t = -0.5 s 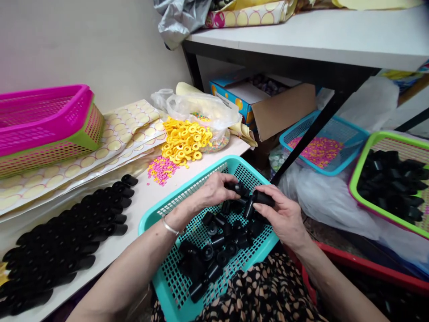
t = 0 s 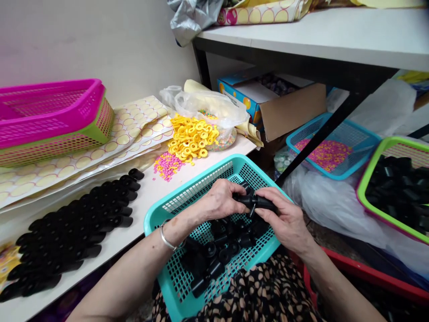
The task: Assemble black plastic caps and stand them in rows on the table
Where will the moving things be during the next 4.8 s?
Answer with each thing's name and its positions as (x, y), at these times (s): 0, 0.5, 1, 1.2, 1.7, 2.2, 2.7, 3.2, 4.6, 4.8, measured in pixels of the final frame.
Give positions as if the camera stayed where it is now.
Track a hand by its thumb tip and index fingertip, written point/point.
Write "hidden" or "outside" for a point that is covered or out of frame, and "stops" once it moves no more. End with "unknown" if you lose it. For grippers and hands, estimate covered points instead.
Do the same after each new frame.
black plastic cap: (264, 204) (252, 208) (165, 181) (132, 181) hidden hidden hidden hidden hidden hidden
black plastic cap: hidden hidden hidden hidden (232, 198) (246, 202) (238, 203) (222, 210) (131, 177) hidden
black plastic inner tube: hidden hidden hidden hidden hidden (200, 203) (202, 201) (211, 215) hidden hidden
left hand: (249, 211)/(247, 207) (256, 219)/(261, 202) (173, 187)/(173, 182) (139, 183)/(140, 184) (152, 170)/(147, 172) (208, 213)/(213, 202) (211, 210)/(212, 196) (227, 228)/(224, 210) (158, 184)/(157, 182) (207, 206)/(210, 208)
right hand: (259, 209)/(255, 197) (258, 204)/(252, 192) (231, 206)/(230, 197) (234, 210)/(235, 205) (233, 201)/(232, 201) (250, 206)/(247, 208) (239, 210)/(231, 199) (226, 215)/(215, 199) (244, 206)/(239, 200) (250, 199)/(250, 187)

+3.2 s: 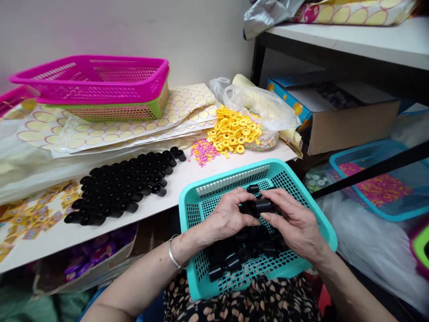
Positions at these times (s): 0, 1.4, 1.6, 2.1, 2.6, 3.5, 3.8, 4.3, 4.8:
black plastic cap: (264, 207) (178, 151) hidden hidden hidden hidden hidden hidden hidden
black plastic cap: hidden hidden (292, 200) (319, 215) (297, 218) (248, 194) (177, 168) (185, 163) hidden
black plastic inner tube: hidden hidden hidden (261, 221) (269, 210) hidden hidden hidden hidden
left hand: (263, 226)/(261, 207) (197, 164)/(195, 162) (243, 198)/(243, 200) (259, 220)/(262, 226) (274, 215)/(279, 209) (249, 198)/(247, 189) (185, 171)/(183, 169) (194, 168)/(193, 166) (263, 214)/(266, 211)
right hand: (267, 212)/(260, 194) (273, 210)/(267, 203) (287, 205)/(287, 193) (320, 222)/(319, 210) (296, 225)/(299, 212) (278, 224)/(282, 198) (300, 220)/(294, 218) (288, 225)/(282, 224) (284, 206)/(280, 210)

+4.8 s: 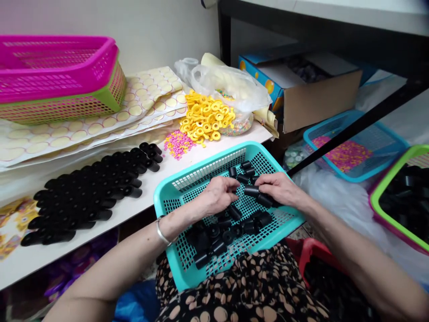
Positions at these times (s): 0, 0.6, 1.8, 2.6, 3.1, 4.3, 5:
black plastic cap: (265, 199) (265, 199) (298, 199) (318, 197) (313, 201) (300, 200) (265, 197)
black plastic inner tube: hidden hidden hidden (285, 198) (287, 198) (285, 189) hidden
left hand: (239, 199)/(242, 195) (252, 194)/(251, 188) (256, 228)/(262, 219) (251, 197)/(256, 201) (282, 206)/(282, 201) (286, 203)/(281, 191) (270, 199)/(270, 196)
right hand: (260, 188)/(257, 192) (259, 205)/(255, 187) (290, 206)/(294, 188) (307, 203)/(319, 189) (307, 207)/(319, 193) (293, 206)/(296, 191) (254, 215)/(268, 181)

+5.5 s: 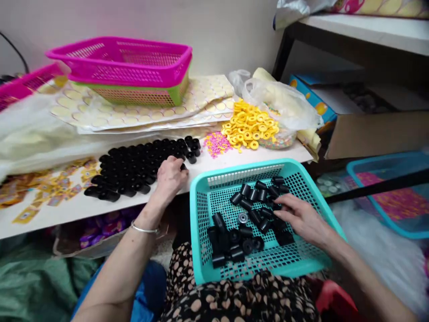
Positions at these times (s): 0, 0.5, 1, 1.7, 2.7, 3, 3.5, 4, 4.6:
teal plastic basket: (258, 222) (258, 222) (258, 222) (260, 218) (267, 220) stops
black plastic cap: hidden hidden hidden hidden hidden (264, 216) (276, 206) (273, 210) (235, 202)
black plastic inner tube: hidden hidden hidden hidden hidden (239, 211) (262, 219) (260, 221) hidden
left hand: (187, 169)/(186, 169) (189, 168)/(189, 168) (230, 233)/(231, 224) (215, 202)/(218, 206) unknown
right hand: (277, 209)/(274, 206) (263, 207)/(259, 204) (268, 202)/(260, 198) (248, 230)/(247, 225) (263, 237)/(253, 233) (265, 225)/(255, 214) (281, 203)/(276, 196) (275, 211)/(273, 200) (264, 223)/(259, 196)

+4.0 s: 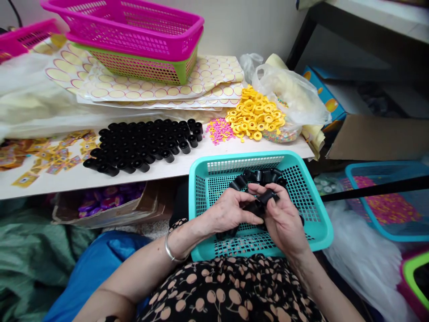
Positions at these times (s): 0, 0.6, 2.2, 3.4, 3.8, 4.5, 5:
black plastic cap: (267, 197) (231, 186) hidden hidden hidden hidden hidden
black plastic cap: hidden hidden (267, 202) (248, 193) (179, 162) (187, 152) (187, 152)
black plastic cap: hidden hidden hidden hidden hidden (264, 211) (277, 206)
black plastic inner tube: hidden hidden hidden hidden (220, 231) (234, 227) (239, 189)
left hand: (264, 224)/(268, 211) (236, 193)/(233, 179) (244, 200)/(247, 196) (248, 201)/(254, 191) (188, 164)/(179, 157) (221, 240)/(227, 247) (249, 196)/(248, 178)
right hand: (269, 197)/(269, 188) (257, 209)/(255, 185) (261, 208)/(260, 195) (252, 206)/(253, 183) (229, 213)/(234, 215) (266, 213)/(264, 203) (273, 216)/(279, 200)

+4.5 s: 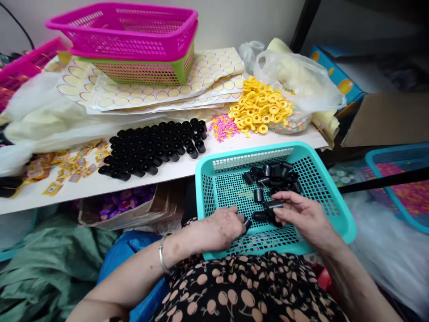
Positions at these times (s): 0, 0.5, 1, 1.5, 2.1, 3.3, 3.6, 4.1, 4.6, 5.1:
black plastic cap: (273, 207) (287, 201) (277, 202) (266, 201) (210, 192) (182, 150) hidden hidden hidden hidden
black plastic inner tube: (244, 224) (245, 186) (251, 188) hidden hidden hidden hidden hidden hidden hidden
black plastic cap: hidden hidden hidden hidden hidden hidden hidden (272, 179) (304, 194) (296, 195)
black plastic inner tube: hidden hidden hidden hidden hidden hidden hidden hidden (267, 200) (278, 186)
left hand: (231, 237)/(238, 244) (256, 193)/(254, 174) (256, 186)/(253, 180) (269, 195)/(273, 197) (213, 199)/(211, 184) (191, 150)/(178, 145) (184, 149)/(177, 144) (247, 195)/(246, 199) (263, 208)/(269, 210) (277, 182)/(273, 180)
right hand: (276, 209)/(273, 198) (284, 212)/(289, 194) (277, 213)/(281, 196) (256, 213)/(261, 189) (223, 206)/(225, 192) (195, 137)/(197, 118) (247, 162)/(251, 169) (268, 186)/(265, 177) (309, 200)/(302, 187) (296, 204)/(300, 190)

